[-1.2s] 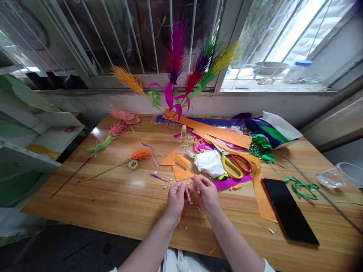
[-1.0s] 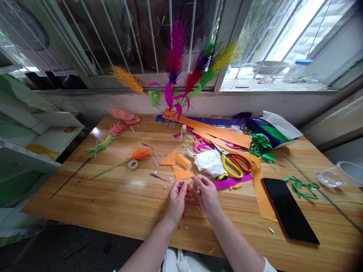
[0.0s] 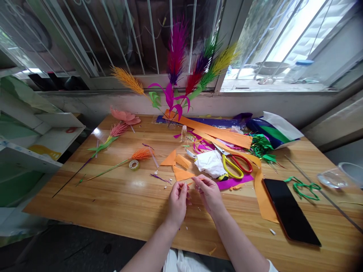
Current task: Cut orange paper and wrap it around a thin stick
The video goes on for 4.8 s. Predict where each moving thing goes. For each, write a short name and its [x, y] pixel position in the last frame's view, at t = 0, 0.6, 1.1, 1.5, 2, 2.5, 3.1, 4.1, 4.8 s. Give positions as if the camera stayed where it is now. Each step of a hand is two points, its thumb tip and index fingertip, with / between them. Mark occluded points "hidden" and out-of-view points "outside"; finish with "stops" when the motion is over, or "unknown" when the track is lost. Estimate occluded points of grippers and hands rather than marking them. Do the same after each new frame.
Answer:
left hand: [186, 184]/[188, 189] [186, 183]/[188, 190] [184, 182]/[185, 196] [185, 184]/[187, 193] [185, 184]/[186, 190] [182, 181]/[185, 194] [182, 181]/[183, 198] [183, 189]/[182, 201] [181, 185]/[181, 198]
right hand: [195, 179]/[195, 181] [197, 178]/[198, 183] [195, 179]/[197, 184] [195, 179]/[198, 185] [198, 178]/[200, 184] [197, 179]/[199, 185] [199, 178]/[200, 183] [201, 177]/[202, 192] [201, 181]/[199, 185]

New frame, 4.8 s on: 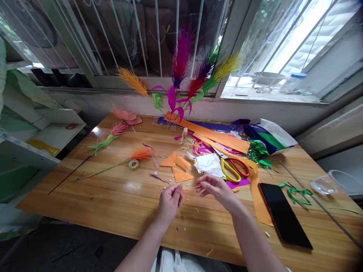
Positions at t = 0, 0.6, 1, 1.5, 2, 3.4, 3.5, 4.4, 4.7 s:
thin twisted orange paper stick: [190, 188] [185, 188] [182, 186] [179, 187] [178, 188] stops
left hand: [181, 186]/[181, 198] [180, 184]/[179, 197] [177, 183]/[177, 196] [175, 182]/[175, 195] [174, 183]/[174, 196] [174, 187]/[174, 193] [174, 187]/[173, 192] [174, 184]/[172, 194] [176, 186]/[173, 196]
right hand: [201, 182]/[199, 186] [192, 187]/[193, 187] [187, 183]/[189, 191] [184, 182]/[189, 193] [183, 190]/[188, 190] [187, 182]/[188, 186] [189, 178]/[189, 191] [184, 191]/[187, 195] [187, 193]/[185, 193]

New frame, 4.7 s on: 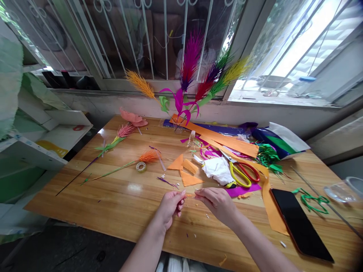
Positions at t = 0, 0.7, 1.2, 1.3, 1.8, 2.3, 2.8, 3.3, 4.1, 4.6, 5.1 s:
thin twisted orange paper stick: [191, 195] [189, 192] [186, 193] [186, 194] [184, 194] [185, 182] [172, 155] stops
left hand: [186, 190]/[183, 200] [183, 188]/[180, 195] [180, 187]/[178, 194] [180, 187]/[177, 194] [175, 187]/[173, 197] [164, 179]/[164, 192] [165, 182]/[164, 193] [169, 184]/[167, 195] [184, 196]/[187, 194] [189, 198]/[193, 195] [189, 198]/[191, 195]
right hand: [198, 198]/[195, 198] [196, 185]/[198, 198] [197, 194]/[195, 196] [197, 195]/[194, 198] [196, 196]/[193, 199] [194, 182]/[193, 184] [187, 168]/[185, 162] [191, 183]/[191, 184] stops

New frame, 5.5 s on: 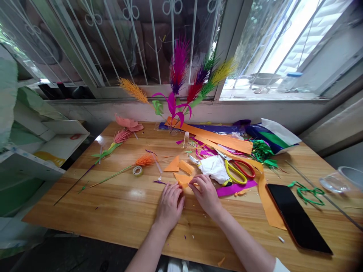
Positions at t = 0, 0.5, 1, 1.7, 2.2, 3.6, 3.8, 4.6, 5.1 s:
small orange paper piece: [186, 181] [195, 198] [196, 197] [203, 198] stops
small white pellet: [160, 178] [160, 178] [160, 176] [175, 182] [176, 184] [158, 181] [159, 180] [167, 185] [170, 186]
left hand: [182, 197]/[185, 193] [169, 188]/[170, 183] [162, 175]/[160, 176] [173, 182]/[172, 179] [173, 184]/[173, 183] [157, 184]/[160, 195] [159, 183]/[163, 191] [165, 185]/[166, 185] [170, 188]/[172, 186]
right hand: [192, 183]/[191, 186] [204, 195]/[204, 195] [205, 191]/[203, 193] [178, 182]/[178, 192] [178, 182]/[180, 193] [166, 176]/[165, 177] [168, 177]/[168, 178] [170, 186]/[170, 186] [171, 189]/[172, 190]

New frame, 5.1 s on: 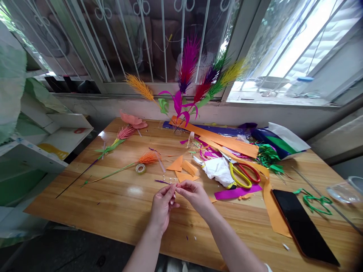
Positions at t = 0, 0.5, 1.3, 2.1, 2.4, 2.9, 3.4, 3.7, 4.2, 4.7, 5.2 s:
small orange paper piece: [213, 200] [213, 200] [213, 200] [213, 200] [213, 200] [200, 202] [197, 197] [200, 201] [198, 197] stops
small white pellet: [175, 186] [175, 185] [181, 191] [189, 193] [189, 188] [193, 195] [196, 200] [195, 195] [196, 202] hidden hidden
left hand: [175, 187]/[176, 186] [175, 187]/[173, 190] [181, 191]/[182, 195] [189, 193]/[187, 198] [189, 188]/[190, 196] [192, 192]/[194, 201] [196, 197]/[197, 207] [194, 192]/[196, 200] [194, 205]/[195, 202] [195, 204]/[197, 204] [194, 208]/[197, 205]
right hand: [176, 188]/[177, 190] [191, 189]/[191, 189] [188, 195]/[185, 196] [208, 191]/[207, 192] [206, 194]/[203, 194] [199, 196]/[195, 197] [201, 202]/[199, 205] [204, 199]/[202, 200] [201, 202]/[199, 205] stops

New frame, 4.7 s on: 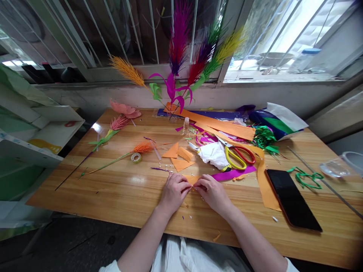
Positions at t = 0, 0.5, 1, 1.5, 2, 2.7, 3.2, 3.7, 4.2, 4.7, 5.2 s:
small orange paper piece: [192, 180] [192, 180] [192, 180] [192, 180] [191, 179] [191, 177] [192, 175] [193, 175] [194, 174] stops
left hand: [191, 187]/[193, 187] [189, 191]/[192, 188] [189, 188]/[191, 186] [190, 187]/[192, 186] [189, 186]/[192, 186] [190, 190]/[195, 181] [191, 191]/[194, 178] [191, 191]/[195, 176] [192, 190]/[196, 175] [194, 186]/[197, 172] [195, 187]/[196, 171]
right hand: [196, 185]/[194, 188] [197, 187]/[194, 188] [197, 185]/[195, 187] [197, 184]/[196, 186] [197, 186]/[194, 186] [196, 183]/[194, 183] [196, 181]/[195, 181] [197, 179]/[196, 178] [198, 178]/[196, 180] [199, 178]/[199, 175] [200, 176]/[199, 175]

